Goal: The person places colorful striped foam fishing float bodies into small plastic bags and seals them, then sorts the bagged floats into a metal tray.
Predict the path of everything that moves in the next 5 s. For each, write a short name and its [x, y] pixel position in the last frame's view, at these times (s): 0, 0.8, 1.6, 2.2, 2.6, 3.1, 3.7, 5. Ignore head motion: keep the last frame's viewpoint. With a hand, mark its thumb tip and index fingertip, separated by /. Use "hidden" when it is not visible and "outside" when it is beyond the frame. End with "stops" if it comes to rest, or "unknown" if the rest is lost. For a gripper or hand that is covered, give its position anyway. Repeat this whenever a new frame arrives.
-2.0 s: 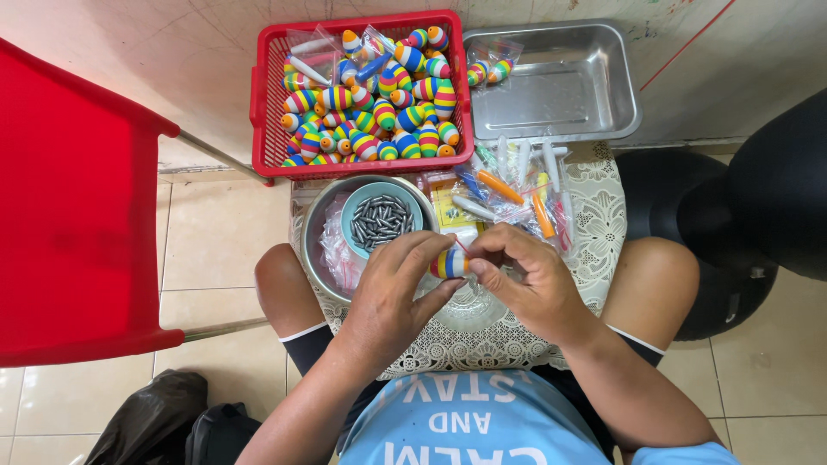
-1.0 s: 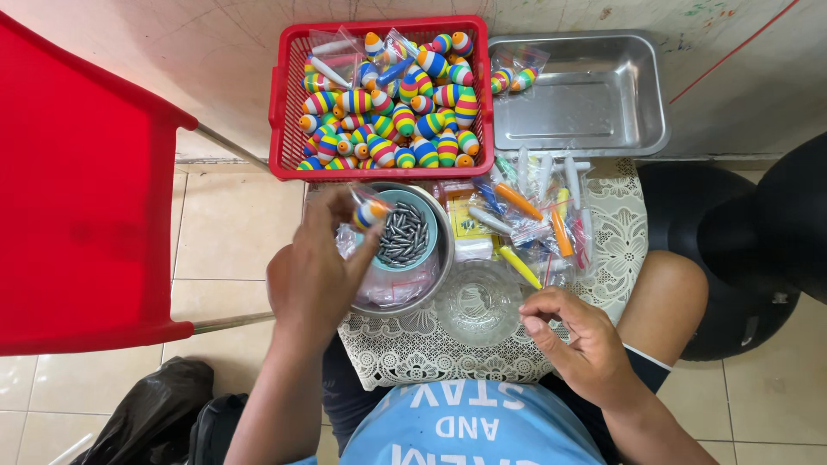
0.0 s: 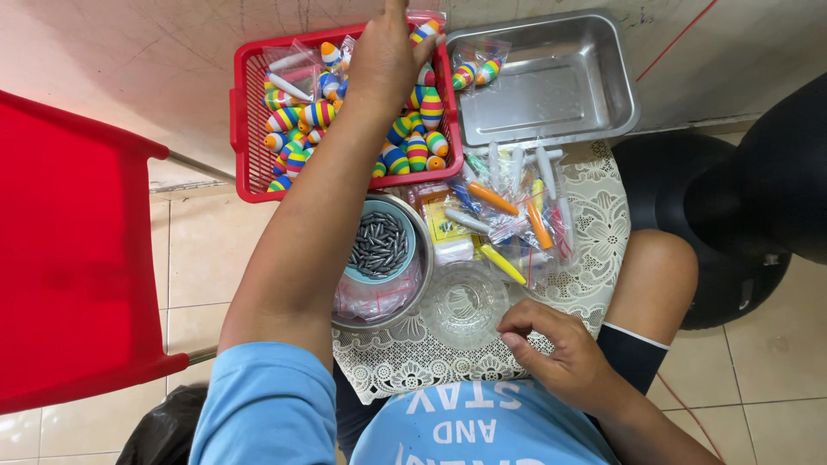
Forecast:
blue stick float in zip bag: [340, 75] [331, 64] [292, 98] [297, 91] [267, 85] [308, 76] [274, 76] [283, 81]
white stick float in zip bag: [289, 88] hidden hidden hidden [276, 59] [277, 59] [278, 59] [280, 73]
left hand: [438, 39]/[410, 3] [316, 43]/[315, 55] [282, 89]/[284, 78] [302, 95]/[291, 88] [273, 64]/[265, 66] [304, 83]/[298, 75] [264, 65]/[256, 45] [282, 84]/[254, 67]
right hand: [507, 335]/[504, 338] [500, 324]/[498, 327] [486, 320]/[483, 319] [488, 319]/[485, 320] [484, 319]/[481, 320] [489, 318]/[486, 321] [487, 317]/[484, 318] [486, 324]/[482, 326]

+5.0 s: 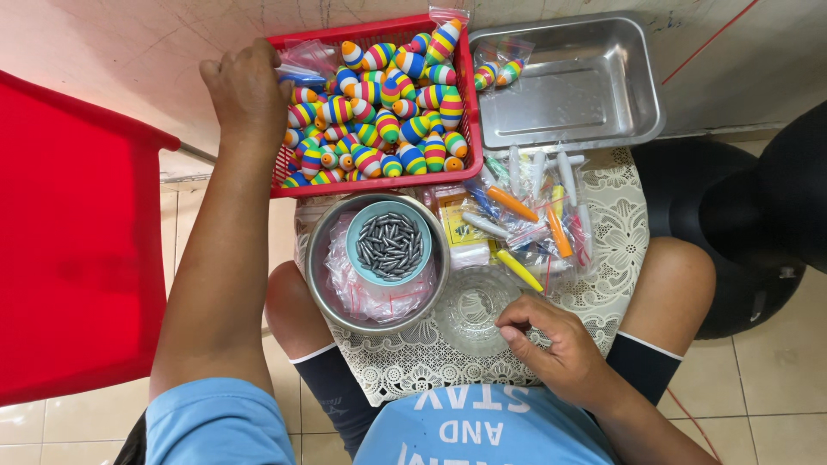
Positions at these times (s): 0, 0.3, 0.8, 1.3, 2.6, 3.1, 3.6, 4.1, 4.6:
rainbow striped foam float: [450, 108] [450, 108] [450, 108] [450, 108] [453, 104] [382, 147] [395, 230] stops
left hand: [300, 79]/[273, 60] [277, 92]/[266, 77] [297, 260]/[293, 247] [338, 266]/[326, 242] [461, 112]/[442, 82] [387, 157]/[376, 124] [378, 225]/[358, 206] [355, 289]/[355, 284] [368, 311]/[352, 306]
right hand: [504, 332]/[499, 334] [507, 335]/[501, 336] [505, 350]/[497, 350] [514, 355]/[506, 354] [525, 354]/[520, 355] [518, 350]/[512, 350] [508, 370]/[499, 368] stops

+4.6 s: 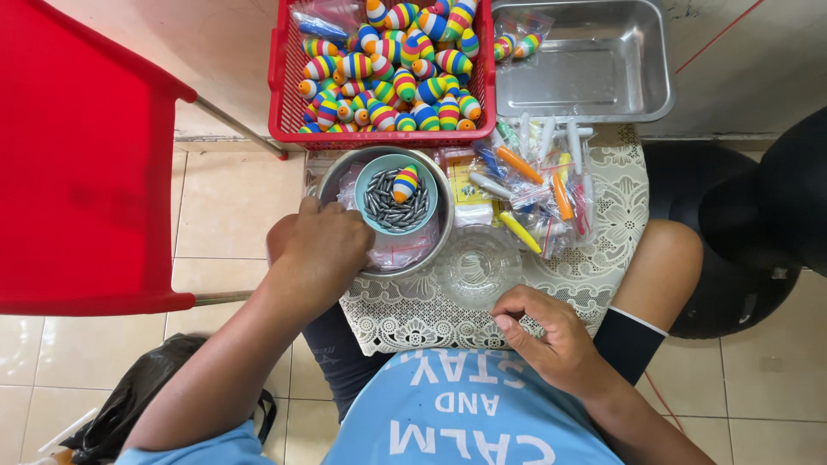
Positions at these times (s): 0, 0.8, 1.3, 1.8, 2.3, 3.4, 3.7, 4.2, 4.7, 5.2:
small clear zip bag: hidden hidden hidden hidden [324, 205] [420, 268] [446, 268] [466, 275] [470, 264] [479, 281]
left hand: [371, 264]/[356, 257] [356, 223]/[339, 211] [347, 216]/[336, 218] [342, 210]/[344, 211] [325, 205]/[328, 213] [397, 249]/[397, 271] [433, 257]/[433, 257] [445, 269]/[441, 264] [461, 298]/[411, 228] [496, 316]/[499, 238]
right hand: [501, 320]/[494, 322] [500, 319]/[495, 320] [500, 320]/[494, 322] [501, 321]/[495, 322] [503, 320]/[495, 321] [448, 271]/[432, 261] [460, 271]/[449, 265] [491, 268]/[482, 260] [505, 258]/[502, 265] [458, 303]/[502, 305]

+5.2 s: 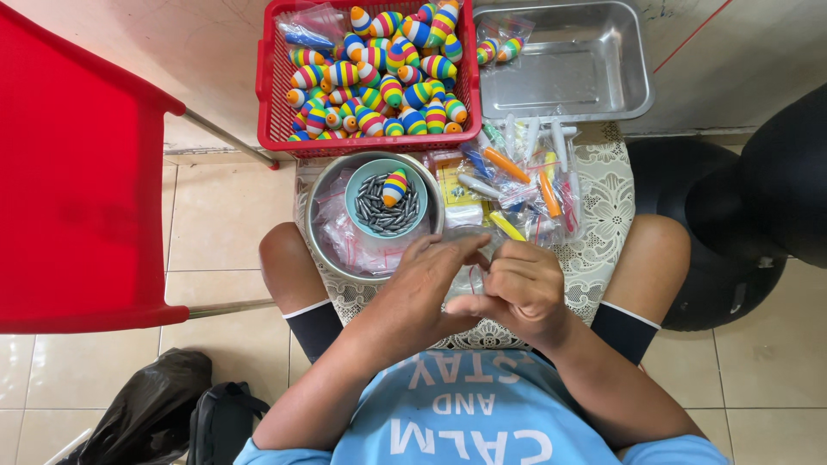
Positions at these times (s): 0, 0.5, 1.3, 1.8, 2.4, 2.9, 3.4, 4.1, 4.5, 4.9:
rainbow striped foam float: [394, 189] [394, 189] [394, 189] [394, 189] [394, 189] [394, 189] [382, 186] [446, 242] [449, 247] [444, 251]
small clear zip bag: [470, 278] [468, 269] [480, 271] [473, 256] [463, 277] [376, 261] [371, 255] [429, 248] [447, 247] [448, 247]
left hand: [488, 312]/[488, 235] [465, 262]/[464, 243] [452, 270]/[451, 267] [482, 279]/[463, 225] [483, 299]/[472, 255] [397, 266]/[374, 231] [401, 271]/[374, 221] [460, 266]/[436, 211] [471, 258]/[456, 215] [462, 253]/[458, 211]
right hand: [450, 300]/[494, 300] [470, 306]/[511, 263] [515, 273]/[502, 274] [485, 277]/[478, 258] [468, 295]/[464, 291] [423, 204]/[418, 191] [399, 191]/[387, 171] [461, 256]/[457, 230] [467, 244]/[455, 237] [453, 259]/[459, 249]

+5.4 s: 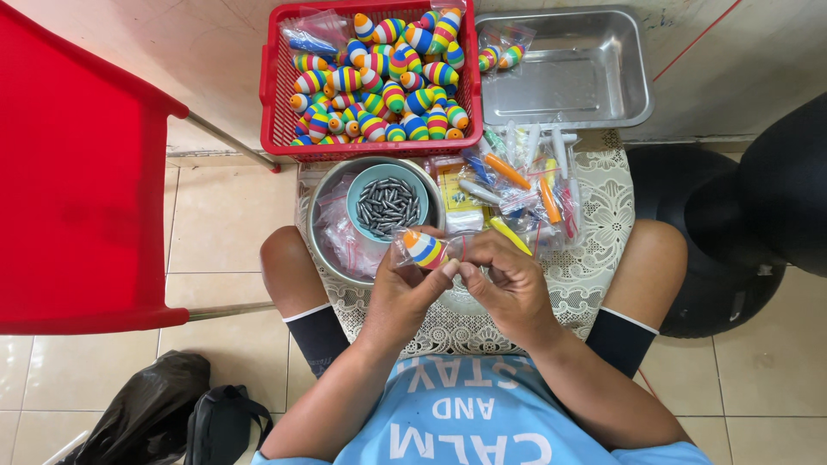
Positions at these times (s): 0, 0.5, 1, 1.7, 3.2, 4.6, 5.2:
rainbow striped foam float: [424, 249] [416, 250] [445, 287] [451, 290] [453, 287] [446, 284] [458, 286]
small clear zip bag: [433, 251] [431, 251] [451, 282] [461, 283] stops
left hand: [456, 266]/[442, 232] [457, 257]/[445, 234] [464, 297]/[452, 254] [455, 271]/[454, 267] [471, 281]/[465, 284] [440, 272]/[438, 274] [466, 291]/[452, 265]
right hand: [458, 262]/[456, 271] [462, 272]/[460, 272] [487, 288]/[482, 286] [480, 293]/[477, 289] [480, 286]/[474, 288] [480, 288]/[477, 296] [475, 272]/[465, 275]

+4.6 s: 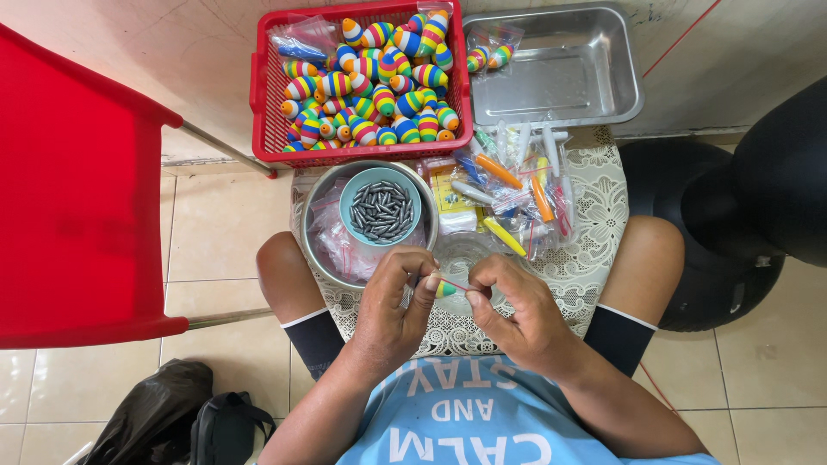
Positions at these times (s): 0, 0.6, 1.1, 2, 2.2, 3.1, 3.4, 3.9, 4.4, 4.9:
rainbow striped foam float: [439, 287] [451, 288] [535, 66] [522, 59] [522, 54] [521, 48] stops
small clear zip bag: [448, 284] [454, 281] [540, 59] [527, 49] [526, 45] stops
left hand: [433, 274]/[432, 277] [461, 293]/[446, 267] [380, 281]/[365, 254] [358, 249]/[336, 226] [350, 240]/[331, 221] [300, 220]/[289, 207] [291, 201]/[282, 188] [301, 215]/[297, 201] [307, 217]/[305, 207] [316, 230]/[308, 226]
right hand: [474, 290]/[472, 298] [468, 273]/[458, 277] [555, 46]/[552, 56] [529, 74]/[536, 73] [522, 77]/[529, 80] [525, 70]/[525, 75] [526, 69]/[519, 73] [571, 73]/[564, 79] [625, 199]/[615, 193] [617, 205]/[603, 202]

